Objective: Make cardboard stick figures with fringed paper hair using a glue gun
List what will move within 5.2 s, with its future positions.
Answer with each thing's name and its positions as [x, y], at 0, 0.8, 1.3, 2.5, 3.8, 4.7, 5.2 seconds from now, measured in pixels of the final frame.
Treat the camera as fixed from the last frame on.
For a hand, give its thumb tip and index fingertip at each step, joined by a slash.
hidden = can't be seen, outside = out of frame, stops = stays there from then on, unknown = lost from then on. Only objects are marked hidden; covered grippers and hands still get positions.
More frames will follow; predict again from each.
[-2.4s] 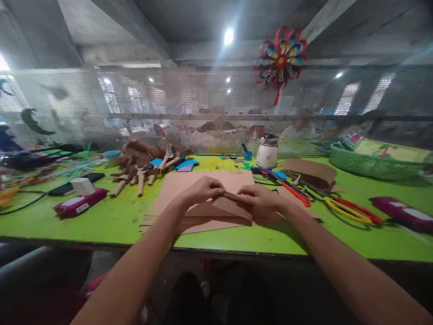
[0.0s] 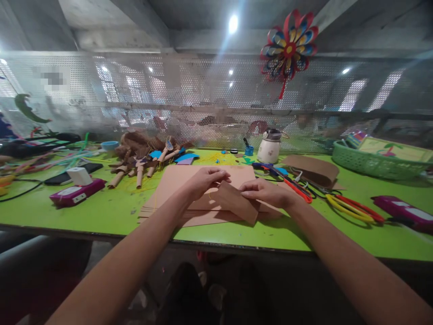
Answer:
small folded brown paper strip: [237, 202] [230, 201] [231, 201] [233, 202] [234, 192] [237, 192] [237, 191]
left hand: [228, 174]/[231, 180] [227, 199]/[228, 200] [229, 200]/[227, 203] [224, 208]/[221, 210] [234, 193]/[221, 201] [237, 191]/[236, 195] [230, 190]/[228, 199]
right hand: [242, 197]/[238, 201] [235, 201]/[233, 202] [236, 201]/[235, 204] [248, 204]/[246, 207] [247, 194]/[240, 188] [240, 189]/[239, 192] [246, 187]/[244, 189]

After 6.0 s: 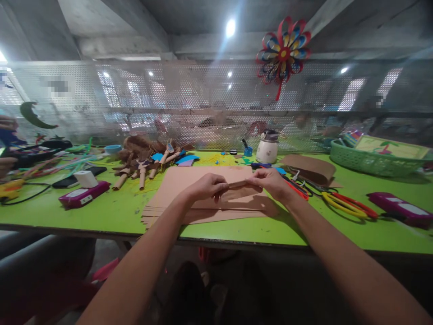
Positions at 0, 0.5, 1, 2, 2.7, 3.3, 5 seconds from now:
small folded brown paper strip: [238, 188] [237, 183] [242, 189] [231, 200] [233, 200] [234, 201] [236, 197]
left hand: [231, 186]/[226, 195] [228, 185]/[225, 191] [236, 199]/[244, 207] [230, 200]/[230, 202] [220, 199]/[225, 203] [222, 203]/[225, 208] [232, 196]/[231, 202]
right hand: [246, 180]/[252, 184] [253, 173]/[246, 174] [245, 193]/[241, 194] [235, 201]/[236, 203] [242, 201]/[242, 204] [250, 203]/[246, 205] [245, 191]/[244, 195]

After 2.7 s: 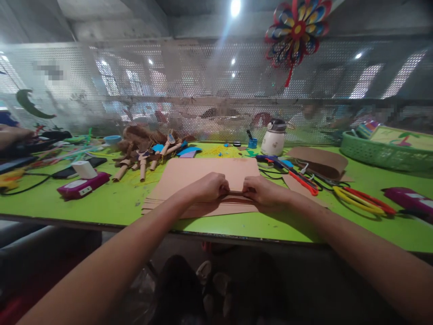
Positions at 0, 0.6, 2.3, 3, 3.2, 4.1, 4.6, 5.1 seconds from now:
small folded brown paper strip: [236, 193] [238, 194] [241, 190] [243, 191] [241, 191] [240, 189] [240, 188] [245, 180]
left hand: [223, 192]/[227, 197] [225, 197]/[229, 201] [236, 189]/[235, 196] [235, 191]/[238, 193] [237, 193]/[239, 194] [229, 189]/[228, 192] [228, 188]/[225, 193] [232, 183]/[229, 189]
right hand: [246, 194]/[246, 197] [255, 197]/[250, 199] [251, 184]/[248, 189] [250, 188]/[253, 195] [249, 191]/[245, 195] [253, 188]/[262, 198] [253, 190]/[257, 198] [265, 172]/[255, 177]

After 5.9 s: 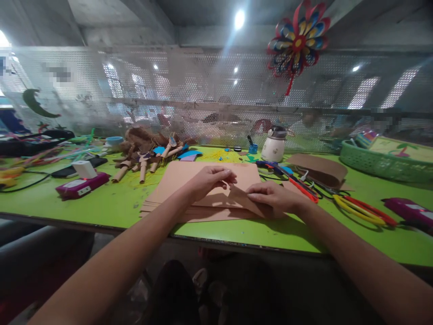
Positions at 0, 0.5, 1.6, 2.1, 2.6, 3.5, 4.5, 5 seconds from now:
small folded brown paper strip: [245, 200] [234, 198] [239, 200] [242, 200] [242, 201] [241, 191] [241, 198] [242, 200]
left hand: [235, 176]/[238, 182] [230, 198]/[231, 200] [232, 198]/[233, 202] [228, 200]/[230, 204] [232, 204]/[231, 207] [242, 189]/[231, 201] [236, 197]/[238, 201] [239, 199]/[239, 204]
right hand: [251, 198]/[247, 203] [239, 199]/[237, 202] [250, 201]/[248, 203] [258, 202]/[256, 205] [255, 205]/[256, 208] [254, 198]/[250, 198] [246, 198]/[251, 204] [245, 200]/[246, 205]

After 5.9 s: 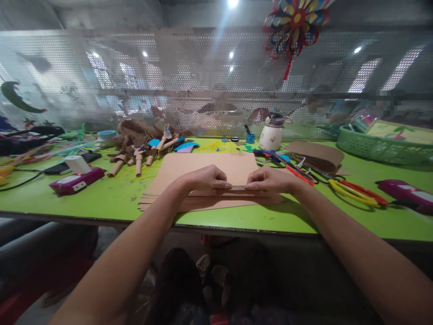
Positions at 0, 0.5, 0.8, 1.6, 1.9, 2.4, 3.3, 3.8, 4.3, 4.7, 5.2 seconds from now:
small folded brown paper strip: [238, 188] [240, 177] [250, 176] [234, 187] stops
left hand: [231, 188]/[222, 194] [224, 181]/[219, 187] [237, 182]/[235, 188] [232, 186]/[233, 189] [233, 188]/[234, 191] [236, 190]/[234, 194] [235, 190]/[229, 194] [231, 190]/[231, 194] [225, 193]/[229, 195] [224, 192]/[227, 194] [234, 189]/[227, 191]
right hand: [247, 190]/[252, 194] [256, 168]/[260, 178] [251, 187]/[240, 178] [239, 189]/[238, 192] [238, 190]/[238, 192] [240, 190]/[239, 195] [240, 191]/[237, 194] [241, 192]/[238, 195] [248, 192]/[242, 195] [249, 192]/[243, 194] [242, 191]/[240, 191]

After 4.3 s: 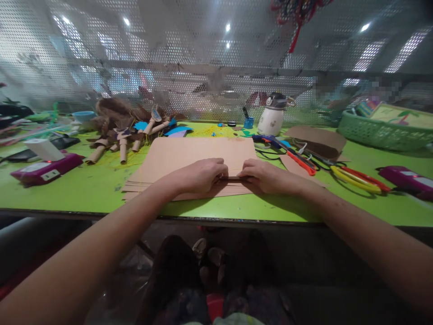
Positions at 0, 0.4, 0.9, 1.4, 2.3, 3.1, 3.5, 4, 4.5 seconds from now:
left hand: [221, 182]/[224, 184] [219, 181]/[223, 183] [231, 178]/[222, 179] [227, 177]/[221, 180] [217, 182]/[220, 185] [220, 179]/[219, 182] [215, 183]/[217, 186] [221, 185]/[218, 188] [216, 184]/[216, 187]

